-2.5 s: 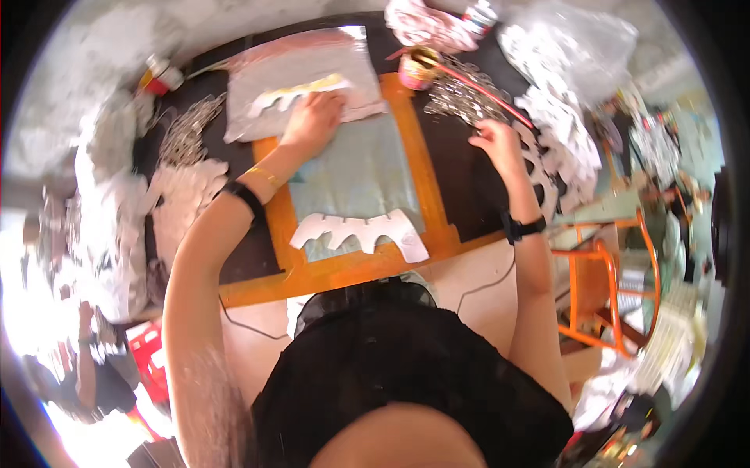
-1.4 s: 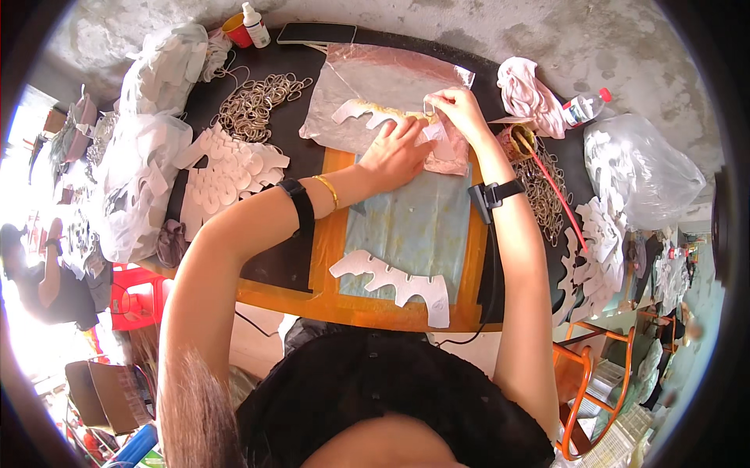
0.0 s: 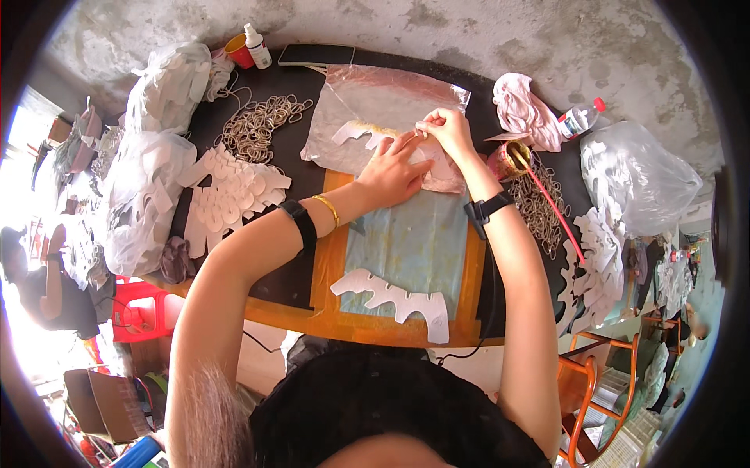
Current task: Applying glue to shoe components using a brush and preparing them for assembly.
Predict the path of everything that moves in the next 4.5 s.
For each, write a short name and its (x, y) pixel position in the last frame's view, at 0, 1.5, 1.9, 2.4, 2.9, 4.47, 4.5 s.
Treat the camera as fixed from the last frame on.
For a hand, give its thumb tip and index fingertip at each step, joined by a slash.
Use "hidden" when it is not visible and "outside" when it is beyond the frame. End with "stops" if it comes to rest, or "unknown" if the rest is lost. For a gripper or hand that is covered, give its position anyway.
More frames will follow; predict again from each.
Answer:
small metal ring: hidden (549, 249) (505, 249) (424, 213) (404, 128) hidden hidden
left hand: (419, 176)/(432, 165) (384, 162)/(389, 155) (432, 211)/(431, 201) (416, 225)/(413, 218) (396, 177)/(400, 157) (419, 176)/(429, 160) (425, 181)/(435, 165)
right hand: (419, 124)/(423, 125) (547, 250)/(552, 248) (516, 232)/(514, 215) (430, 185)/(427, 185) (403, 120)/(406, 119) (484, 209)/(478, 204) (499, 211)/(493, 205)

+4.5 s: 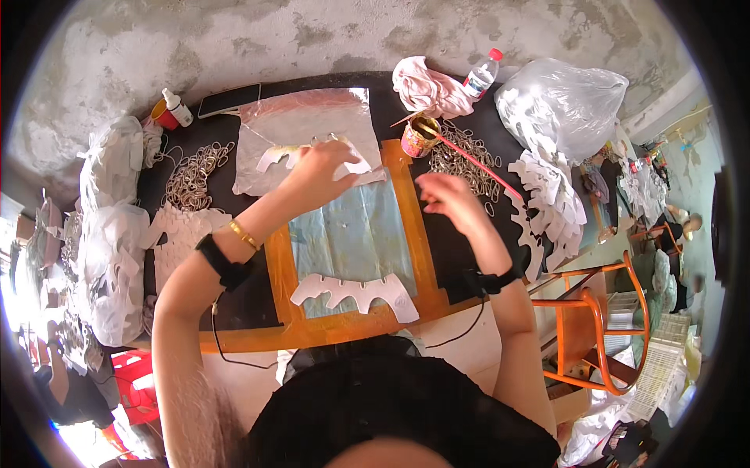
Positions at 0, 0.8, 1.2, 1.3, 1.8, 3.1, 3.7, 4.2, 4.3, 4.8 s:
red-handled glue brush: (472, 159) (469, 132) (470, 149) (469, 151) (472, 147) (493, 140) (506, 120) (383, 150) (378, 149) (364, 147)
left hand: (348, 179)/(353, 162) (416, 187)/(419, 161) (333, 201)/(343, 178) (313, 201)/(317, 174) (267, 203)/(268, 184) (287, 187)/(295, 174) (304, 191)/(300, 183) (311, 189)/(307, 166) (312, 193)/(307, 166) (316, 195)/(309, 165)
right hand: (425, 182)/(420, 179) (457, 127)/(454, 126) (484, 153)/(478, 151) (484, 159)/(477, 157) (486, 163)/(484, 155) (499, 155)/(498, 139) (524, 134)/(514, 117) (376, 147)/(373, 144) (367, 146)/(365, 143) (356, 146)/(355, 146)

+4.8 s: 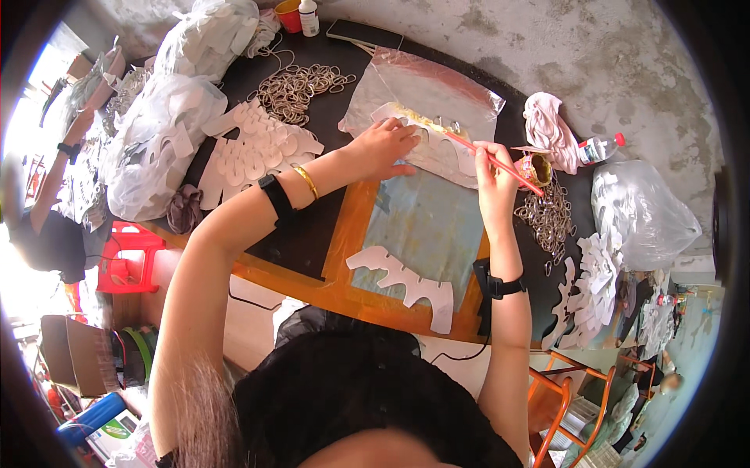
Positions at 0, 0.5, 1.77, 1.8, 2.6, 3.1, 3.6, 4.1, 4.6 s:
red-handled glue brush: (486, 156) (491, 159) (500, 167) (501, 167) (495, 169) (481, 159) (498, 170) (474, 183) (496, 176)
right hand: (479, 149)/(476, 148) (483, 154)/(483, 153) (485, 160)/(485, 159) (485, 161)/(485, 159) (479, 160)/(481, 158) (470, 154)/(470, 150) (485, 166)/(487, 161) (466, 180)/(466, 171) (481, 173)/(483, 166)

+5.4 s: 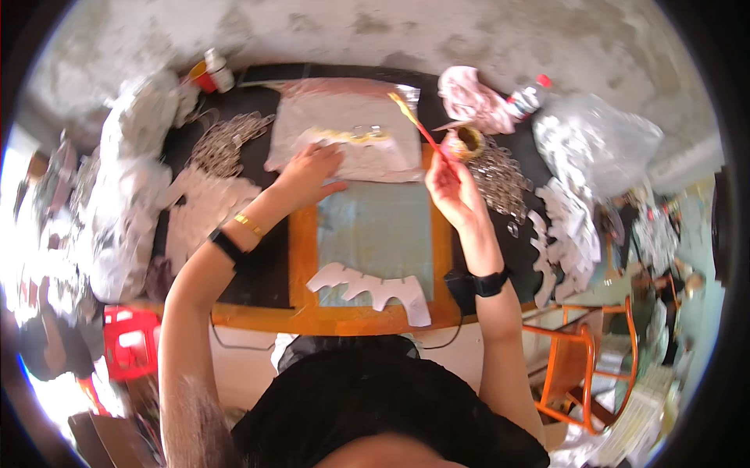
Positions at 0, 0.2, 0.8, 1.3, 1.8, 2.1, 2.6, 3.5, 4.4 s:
red-handled glue brush: (436, 147) (514, 121) (512, 173) stops
small metal ring: hidden hidden hidden hidden (496, 189) (444, 184) (355, 168) (346, 133) (344, 131)
left hand: (342, 185)/(341, 155) (336, 186)/(336, 155) (337, 185)/(337, 155) (335, 182)/(334, 152) (339, 183)/(341, 158) (382, 190)/(386, 171) (350, 179)/(354, 179) (333, 167)/(336, 152) (334, 166)/(332, 158)
right hand: (452, 160)/(445, 154) (530, 147)/(523, 138) (508, 166)/(504, 161) (479, 184)/(481, 183) (493, 184)/(492, 185) (455, 189)/(442, 188) (351, 185)/(347, 164) (342, 126)/(345, 125) (341, 127)/(345, 127)

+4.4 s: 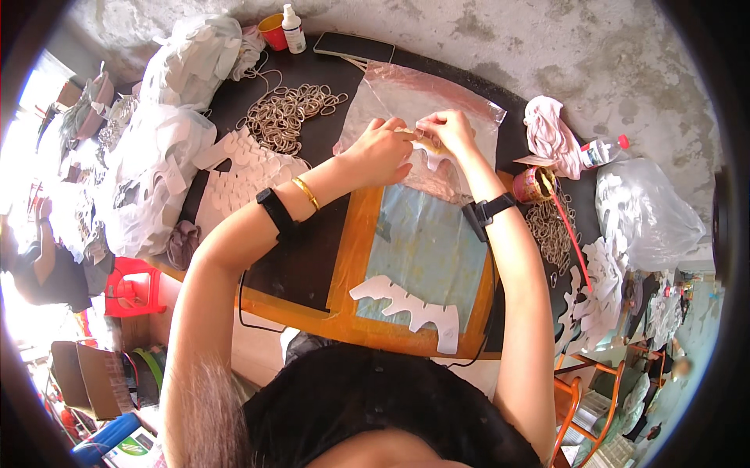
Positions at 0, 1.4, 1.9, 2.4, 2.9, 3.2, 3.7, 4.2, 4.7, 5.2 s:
small metal ring: hidden hidden hidden (322, 85) (422, 88) (448, 77) (422, 130) (419, 133) (418, 132) hidden
left hand: (402, 169)/(402, 160) (383, 151)/(387, 133) (303, 116)/(301, 113) (328, 89)/(325, 86) (416, 88)/(419, 90) (421, 136)/(421, 126) (403, 165)/(410, 152) (404, 164)/(411, 155) (403, 164)/(407, 156) (404, 151)/(408, 141)
right hand: (416, 126)/(419, 127) (524, 279)/(528, 277) (502, 247)/(500, 240) (479, 173)/(471, 167) (435, 98)/(429, 93) (458, 81)/(451, 75) (424, 124)/(420, 125) (420, 126)/(420, 126) (420, 127)/(421, 126) (428, 114)/(427, 116)

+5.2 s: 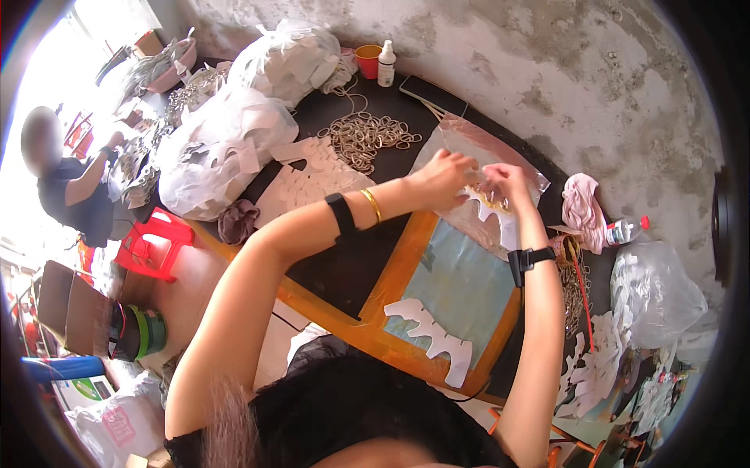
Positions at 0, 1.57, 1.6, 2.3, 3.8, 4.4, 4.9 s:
small metal ring: hidden (498, 129) (494, 131) (460, 171) (463, 175) hidden hidden
left hand: (460, 195)/(465, 187) (453, 169)/(455, 165) (448, 176)/(450, 171) (442, 183)/(458, 171) (445, 193)/(458, 183) (406, 262)/(408, 251) (403, 304)/(398, 292)
right hand: (485, 168)/(483, 170) (504, 129)/(497, 125) (502, 130)/(496, 127) (463, 168)/(460, 171) (488, 155)/(487, 154) (494, 334)/(495, 328) (465, 349)/(472, 343)

